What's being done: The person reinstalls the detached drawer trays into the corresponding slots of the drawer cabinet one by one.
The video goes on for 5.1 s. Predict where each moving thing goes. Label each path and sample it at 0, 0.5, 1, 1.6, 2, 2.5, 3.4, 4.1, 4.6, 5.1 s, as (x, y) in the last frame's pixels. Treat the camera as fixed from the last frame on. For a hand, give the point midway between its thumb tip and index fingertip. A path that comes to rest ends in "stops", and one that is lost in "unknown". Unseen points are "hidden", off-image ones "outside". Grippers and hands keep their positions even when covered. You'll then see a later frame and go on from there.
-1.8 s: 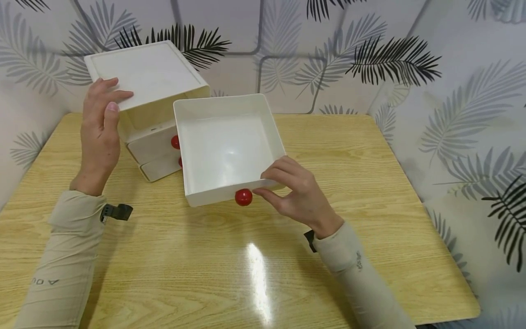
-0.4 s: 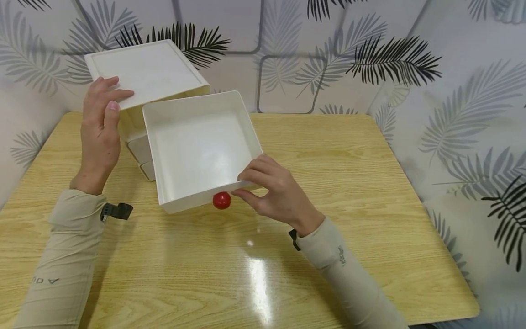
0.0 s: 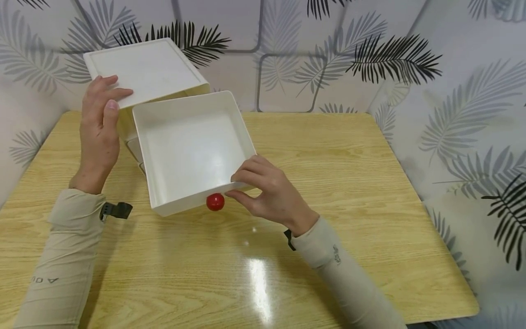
white drawer tray with red knob: (194, 153) (186, 154) (181, 155) (179, 154) (178, 153) (177, 150) (178, 144) (179, 141) stops
right hand: (234, 190) (228, 189) (224, 189) (223, 187) (223, 185) (221, 180) (223, 162) (223, 144) (224, 139) (222, 137)

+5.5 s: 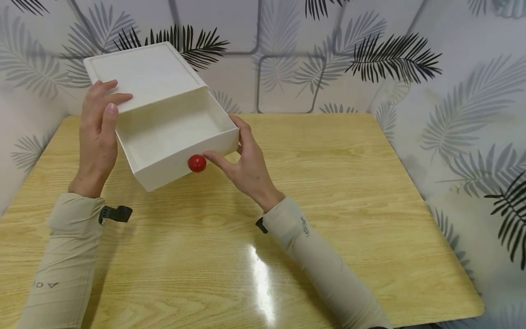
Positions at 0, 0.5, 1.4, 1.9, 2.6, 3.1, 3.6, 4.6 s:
white drawer tray with red knob: (177, 139) (177, 137) (175, 135) (175, 133) (174, 131) (172, 129) (171, 126) (167, 124)
right hand: (221, 138) (221, 136) (220, 132) (218, 131) (217, 129) (216, 127) (214, 124) (212, 123)

